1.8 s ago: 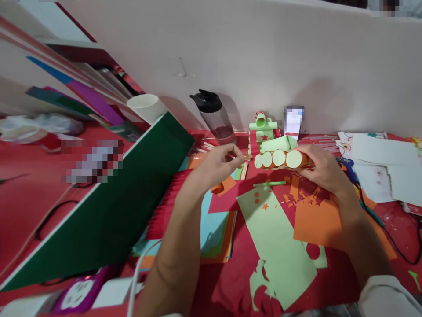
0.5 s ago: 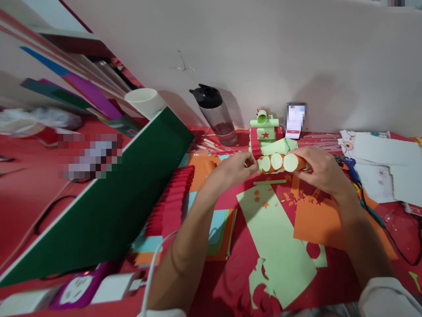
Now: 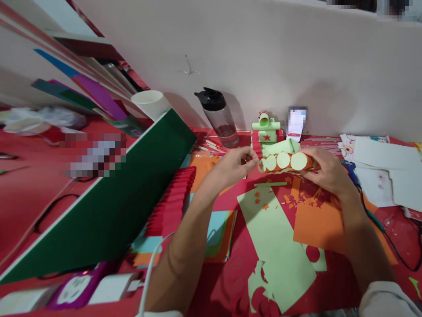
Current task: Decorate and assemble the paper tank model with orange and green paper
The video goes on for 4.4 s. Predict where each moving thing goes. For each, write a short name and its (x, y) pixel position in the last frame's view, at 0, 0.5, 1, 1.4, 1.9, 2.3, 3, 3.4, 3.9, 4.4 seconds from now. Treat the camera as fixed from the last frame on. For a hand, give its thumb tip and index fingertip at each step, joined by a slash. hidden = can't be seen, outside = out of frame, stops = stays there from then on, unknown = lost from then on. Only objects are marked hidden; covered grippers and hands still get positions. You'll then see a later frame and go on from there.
orange and green paper tank body: (286, 159) (292, 156) (293, 155) (292, 156) (292, 155) (291, 156) (293, 156) (295, 154) (295, 152) (297, 150)
small orange paper star: (261, 163) (268, 162) (269, 164) (269, 164) (267, 158) (269, 158) (271, 159) (272, 160) (272, 157) (273, 153)
left hand: (259, 161)/(256, 164) (267, 159)/(269, 155) (272, 162)/(271, 159) (271, 161)/(270, 160) (263, 152)/(262, 151) (274, 158)/(269, 160) (273, 154)/(269, 159) (274, 157)/(270, 154) (263, 161)/(266, 151) (265, 153)/(256, 147)
right hand: (300, 167)/(296, 155) (307, 165)/(314, 147) (307, 164)/(314, 147) (306, 163)/(313, 147) (306, 164)/(313, 147) (306, 163)/(312, 147) (307, 164)/(314, 146) (308, 162)/(316, 144) (308, 161)/(317, 144) (312, 158)/(319, 142)

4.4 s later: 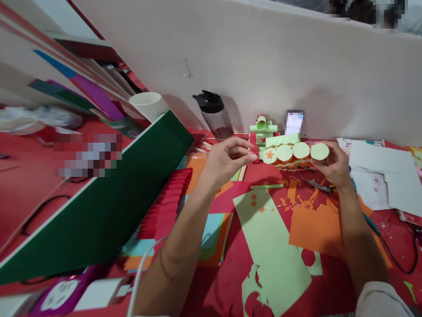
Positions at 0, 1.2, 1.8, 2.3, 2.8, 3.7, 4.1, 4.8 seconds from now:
orange and green paper tank body: (293, 153) (294, 153) (281, 155) (273, 160) (277, 159) (272, 155) stops
small orange paper star: (270, 156) (271, 155) (261, 141) (252, 151) (259, 150) (254, 151) stops
left hand: (261, 156)/(252, 150) (260, 156)/(255, 153) (245, 149)/(242, 153) (241, 151)/(238, 147) (241, 152)/(240, 148) unknown
right hand: (308, 162)/(315, 146) (307, 163)/(316, 145) (295, 158)/(301, 148) (288, 161)/(289, 149) (290, 159)/(293, 141) (307, 154)/(311, 134) (310, 155)/(311, 140) (308, 159)/(306, 154)

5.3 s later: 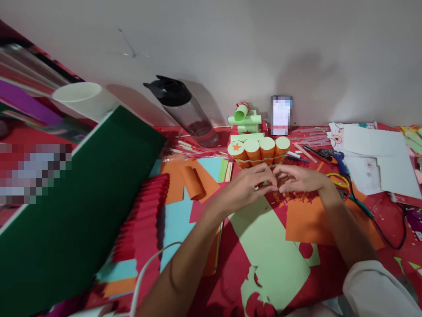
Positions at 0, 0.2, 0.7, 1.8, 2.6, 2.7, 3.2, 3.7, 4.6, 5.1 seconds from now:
blue hot glue gun: (338, 158) (338, 158) (338, 158) (338, 158) (338, 158) (338, 158) (338, 158) (338, 158) (338, 155) (355, 128)
left hand: (274, 186)/(275, 190) (270, 182)/(273, 188) (272, 182)/(273, 184) (274, 174)/(270, 178) (273, 175)/(269, 179) (273, 175)/(269, 179) (272, 177)/(269, 180) (269, 176)/(265, 179) (272, 177)/(265, 181) (273, 176)/(265, 179)
right hand: (277, 192)/(275, 184) (274, 187)/(273, 179) (274, 189)/(273, 177) (278, 175)/(278, 164) (277, 177)/(277, 165) (277, 177)/(277, 165) (277, 176)/(276, 166) (283, 168)/(284, 162) (334, 164)/(342, 166) (350, 146)/(350, 146)

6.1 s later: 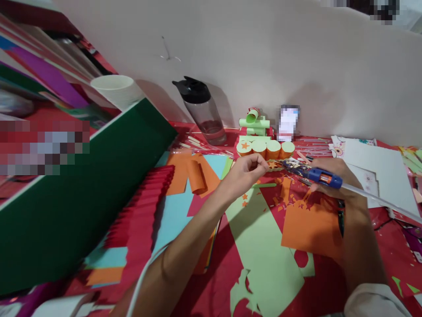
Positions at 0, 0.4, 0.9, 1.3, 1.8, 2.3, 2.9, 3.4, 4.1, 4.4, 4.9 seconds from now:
blue hot glue gun: (319, 176) (314, 178) (310, 177) stops
right hand: (308, 191)/(309, 180) (299, 187)/(308, 182) (296, 184)/(307, 180) (296, 182)/(310, 180) (298, 179)/(312, 179) stops

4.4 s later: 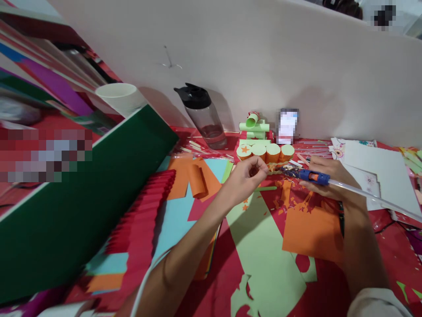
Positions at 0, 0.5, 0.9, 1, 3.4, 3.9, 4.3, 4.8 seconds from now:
small orange paper star: (271, 169) (273, 171) (271, 170) (271, 170) (261, 163) (250, 158) stops
blue hot glue gun: (309, 177) (307, 177) (308, 176) (308, 176) (361, 156) (338, 173) (334, 174) (335, 173)
left hand: (269, 171)/(264, 175) (270, 174)/(267, 177) (270, 172)/(265, 176) (269, 172)/(265, 176) (257, 167)/(254, 167) (246, 164)/(242, 164) (248, 165)/(245, 166) (247, 163)/(242, 164)
right hand: (299, 179)/(311, 182) (297, 181)/(308, 182) (299, 179)/(307, 182) (299, 179)/(307, 181) (351, 168)/(362, 173) (337, 186)/(342, 184) (336, 187)/(337, 182) (310, 167)/(313, 147)

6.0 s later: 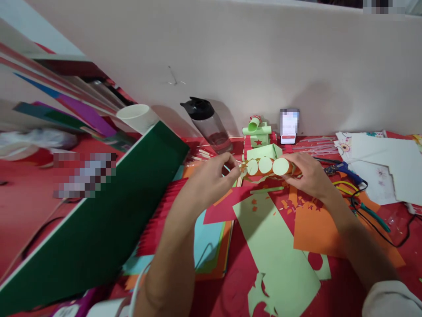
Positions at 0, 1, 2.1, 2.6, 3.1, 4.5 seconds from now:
small orange paper star: (243, 166) (241, 172) (248, 174) (247, 175) (253, 172) (258, 168)
left hand: (238, 170)/(234, 175) (233, 182)/(230, 183) (242, 181)/(240, 182) (248, 169)/(240, 180) (258, 167)/(256, 167) (256, 167)/(254, 163)
right hand: (284, 173)/(279, 162) (277, 180)/(271, 170) (276, 182)/(269, 170) (277, 181)/(270, 170) (286, 175)/(281, 162) (287, 175)/(286, 159)

